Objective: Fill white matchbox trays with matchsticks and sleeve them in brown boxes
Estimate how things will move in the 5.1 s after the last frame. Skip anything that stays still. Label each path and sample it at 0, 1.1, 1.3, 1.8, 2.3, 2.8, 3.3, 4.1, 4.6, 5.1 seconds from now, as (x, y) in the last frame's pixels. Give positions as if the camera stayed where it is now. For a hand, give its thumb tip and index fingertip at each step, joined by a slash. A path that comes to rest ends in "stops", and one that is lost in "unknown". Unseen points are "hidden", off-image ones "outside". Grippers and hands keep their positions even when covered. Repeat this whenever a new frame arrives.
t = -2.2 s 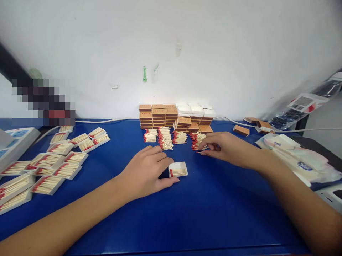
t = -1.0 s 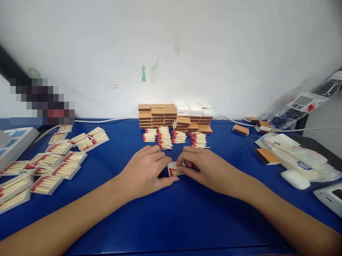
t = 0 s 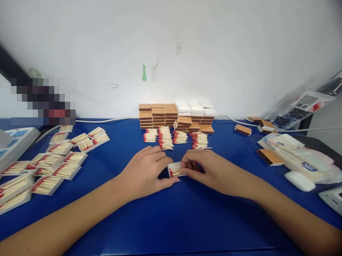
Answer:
red-tipped matchstick: hidden (193, 154) (187, 166) (180, 170) (180, 169) hidden hidden hidden hidden hidden
red-tipped matchstick: hidden hidden hidden hidden hidden hidden hidden hidden (199, 151) (177, 169)
right hand: (181, 170)/(185, 173) (199, 155)/(202, 159) (192, 165)/(195, 168) (184, 169)/(189, 173) (182, 168)/(187, 173) (210, 146)/(211, 149) (204, 150)/(205, 151) (206, 149)/(209, 152) (201, 150)/(208, 155) (184, 168)/(187, 172)

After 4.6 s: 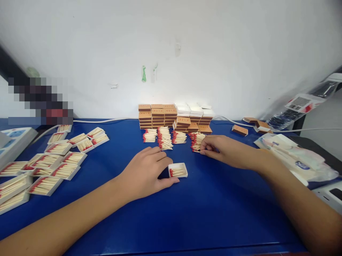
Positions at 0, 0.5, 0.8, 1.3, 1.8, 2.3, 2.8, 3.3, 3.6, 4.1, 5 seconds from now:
red-tipped matchstick: (198, 151) (177, 169) hidden hidden hidden hidden hidden hidden hidden hidden hidden
red-tipped matchstick: hidden hidden hidden hidden (197, 152) (189, 156) (178, 169) hidden hidden hidden hidden
red-tipped matchstick: hidden hidden hidden hidden hidden hidden hidden (195, 150) (195, 150) (195, 151) (186, 158)
right hand: (200, 150)/(206, 155) (183, 168)/(187, 171) (200, 149)/(201, 152) (201, 149)/(202, 151) (199, 152)/(202, 155) (192, 155)/(197, 160) (187, 160)/(189, 164) (199, 148)/(200, 151) (198, 149)/(203, 152) (196, 151)/(201, 154) (189, 157)/(193, 162)

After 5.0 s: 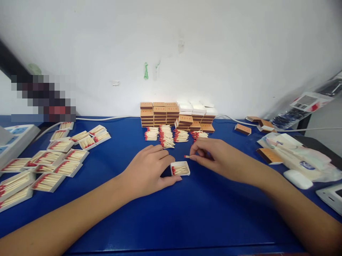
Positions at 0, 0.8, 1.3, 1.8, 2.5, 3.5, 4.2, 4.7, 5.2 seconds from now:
red-tipped matchstick: hidden (196, 149) (196, 150) (178, 166) hidden hidden hidden hidden hidden
red-tipped matchstick: hidden hidden hidden hidden (194, 148) (179, 166) hidden hidden hidden
right hand: (191, 156)/(195, 161) (199, 148)/(195, 149) (197, 148)/(201, 152) (183, 164)/(184, 168) (196, 147)/(198, 150) (182, 163)/(185, 166) (200, 145)/(201, 149) stops

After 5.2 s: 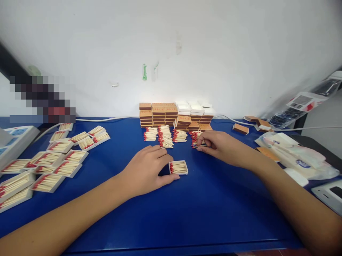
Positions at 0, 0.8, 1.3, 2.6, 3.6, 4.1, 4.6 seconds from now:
red-tipped matchstick: hidden (196, 148) (196, 148) (180, 165) hidden hidden hidden
right hand: (197, 146)/(201, 149) (197, 147)/(201, 150) (197, 147)/(201, 152) (186, 162)/(190, 167) (193, 159)/(196, 161) (190, 156)/(196, 161) (185, 156)/(186, 157)

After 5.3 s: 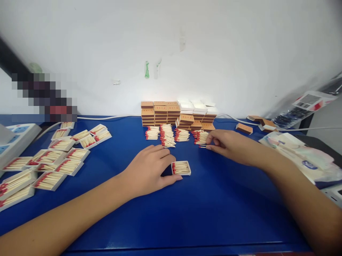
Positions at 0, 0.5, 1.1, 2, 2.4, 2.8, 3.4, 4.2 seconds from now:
red-tipped matchstick: (203, 146) (193, 150) hidden hidden hidden hidden hidden hidden
red-tipped matchstick: hidden hidden hidden (201, 150) (201, 150) (199, 151) (186, 163) (181, 166)
right hand: (207, 146)/(209, 147) (199, 150)/(203, 155) (198, 149)/(199, 153) (201, 145)/(200, 149) (202, 144)/(200, 148) (199, 150)/(203, 152) (189, 162)/(195, 166) (187, 165)/(190, 169)

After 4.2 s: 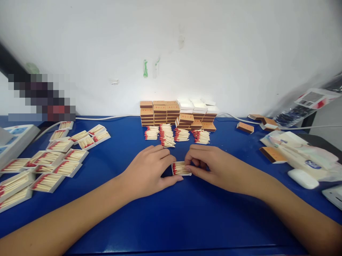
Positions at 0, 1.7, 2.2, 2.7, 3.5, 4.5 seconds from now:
red-tipped matchstick: hidden (199, 147) (198, 149) (197, 148) (180, 165) hidden
left hand: (183, 177)/(175, 165) (198, 255)/(207, 239) unknown
right hand: (187, 166)/(191, 170) (202, 146)/(205, 150) (201, 148)/(205, 152) (200, 148)/(204, 153) (186, 164)/(188, 168) (207, 145)/(208, 147)

